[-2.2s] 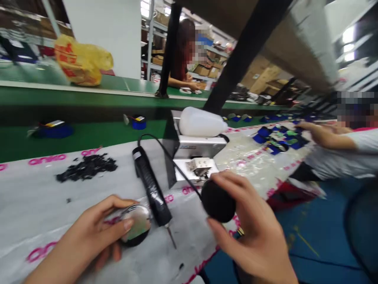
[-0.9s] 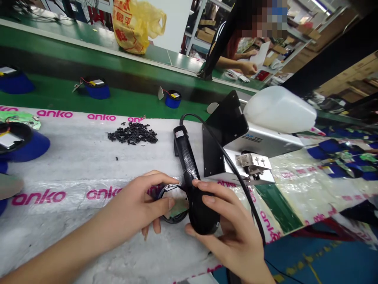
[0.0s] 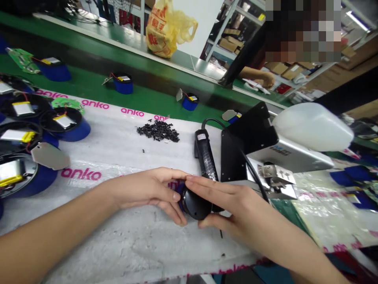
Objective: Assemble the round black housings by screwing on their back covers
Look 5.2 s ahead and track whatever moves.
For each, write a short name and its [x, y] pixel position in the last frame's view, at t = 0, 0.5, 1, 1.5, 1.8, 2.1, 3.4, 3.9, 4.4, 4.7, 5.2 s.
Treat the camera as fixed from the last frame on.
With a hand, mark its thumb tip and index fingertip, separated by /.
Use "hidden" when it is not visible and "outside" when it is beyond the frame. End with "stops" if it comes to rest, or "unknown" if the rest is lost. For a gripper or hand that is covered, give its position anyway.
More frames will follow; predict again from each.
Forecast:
round blue and black housing with circuit board: [182, 196] [179, 197] [180, 198] [179, 201] [187, 200] [195, 203] [205, 198] [202, 198] [201, 197] [202, 198] [203, 203]
round black back cover: [197, 201] [195, 202] [196, 203] [196, 203] [197, 205] [198, 206] [209, 200] [208, 200] [206, 199] [205, 199] [213, 205]
black electric screwdriver: [208, 166] [208, 166] [208, 166] [208, 166] [208, 166] [207, 167] hidden hidden outside outside outside
left hand: [187, 200]/[202, 184] [188, 207]/[204, 193] [188, 205]/[208, 192] [185, 221]/[200, 199] [202, 214]/[202, 200] [205, 204]/[203, 193] [222, 197]/[210, 190] [215, 197]/[213, 194] [213, 194]/[210, 187] [211, 214]/[206, 176] [215, 225]/[217, 193]
right hand: [201, 219]/[185, 180] [199, 215]/[181, 181] [200, 219]/[182, 185] [200, 212]/[187, 186] [203, 216]/[188, 187] [215, 178]/[211, 162] unknown

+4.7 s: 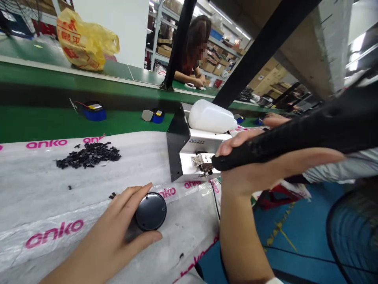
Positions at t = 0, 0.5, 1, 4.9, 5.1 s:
black electric screwdriver: [301, 136] [271, 133] [230, 128] [152, 192] [155, 192]
round blue and black housing with battery and circuit board: hidden hidden hidden outside [109, 221]
left hand: [157, 225]/[152, 186] [158, 236]/[159, 201] [160, 233]/[158, 200] outside [111, 236]/[131, 197]

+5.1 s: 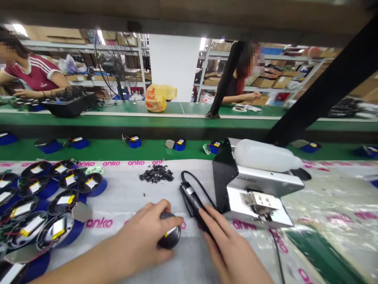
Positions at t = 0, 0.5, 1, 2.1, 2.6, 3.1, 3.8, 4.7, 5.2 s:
round blue and black housing with battery and circuit board: [167, 230] [173, 228] [174, 237] [176, 236] [164, 240] [172, 239] [180, 232] [174, 229] [175, 229]
white plastic glue bottle: [265, 156] [263, 154] [274, 252] outside [266, 157] stops
left hand: [168, 244]/[182, 216] [170, 253]/[178, 212] [171, 264]/[181, 222] [159, 230]/[169, 205] [159, 229]/[166, 212] [140, 182]/[142, 183] [143, 184]/[145, 187] [164, 205]/[165, 218] [164, 211]/[166, 220]
right hand: [216, 234]/[201, 211] [253, 171]/[252, 139] [281, 265]/[248, 202] [314, 159]/outside [207, 217]/[200, 186] [179, 238]/[178, 206] [191, 235]/[185, 210] [170, 234]/[169, 214] [173, 234]/[171, 213]

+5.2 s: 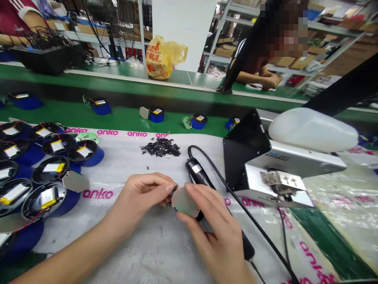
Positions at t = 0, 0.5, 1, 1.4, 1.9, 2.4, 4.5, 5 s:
round black back cover: hidden hidden hidden hidden hidden hidden outside [354, 166]
left hand: [176, 185]/[178, 195] [190, 236]/[190, 180] [193, 235]/[199, 197] [194, 202]/[197, 194] [199, 198]/[195, 195] [194, 200]/[197, 193] unknown
right hand: [184, 209]/[185, 188] [193, 213]/[193, 184] [203, 226]/[204, 202] [200, 228]/[205, 207] [199, 231]/[198, 205] [196, 221]/[192, 203] outside [343, 165]/[338, 154]

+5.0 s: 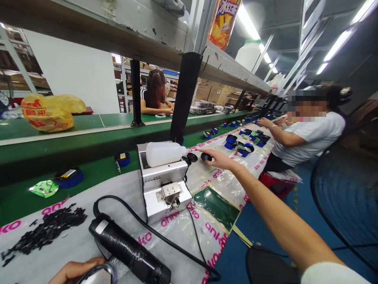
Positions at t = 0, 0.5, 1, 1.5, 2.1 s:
round black back cover: [206, 157] [172, 255] outside outside outside
right hand: [202, 159]/[200, 153] [177, 280]/[163, 244] outside/[129, 246] outside/[97, 276] outside

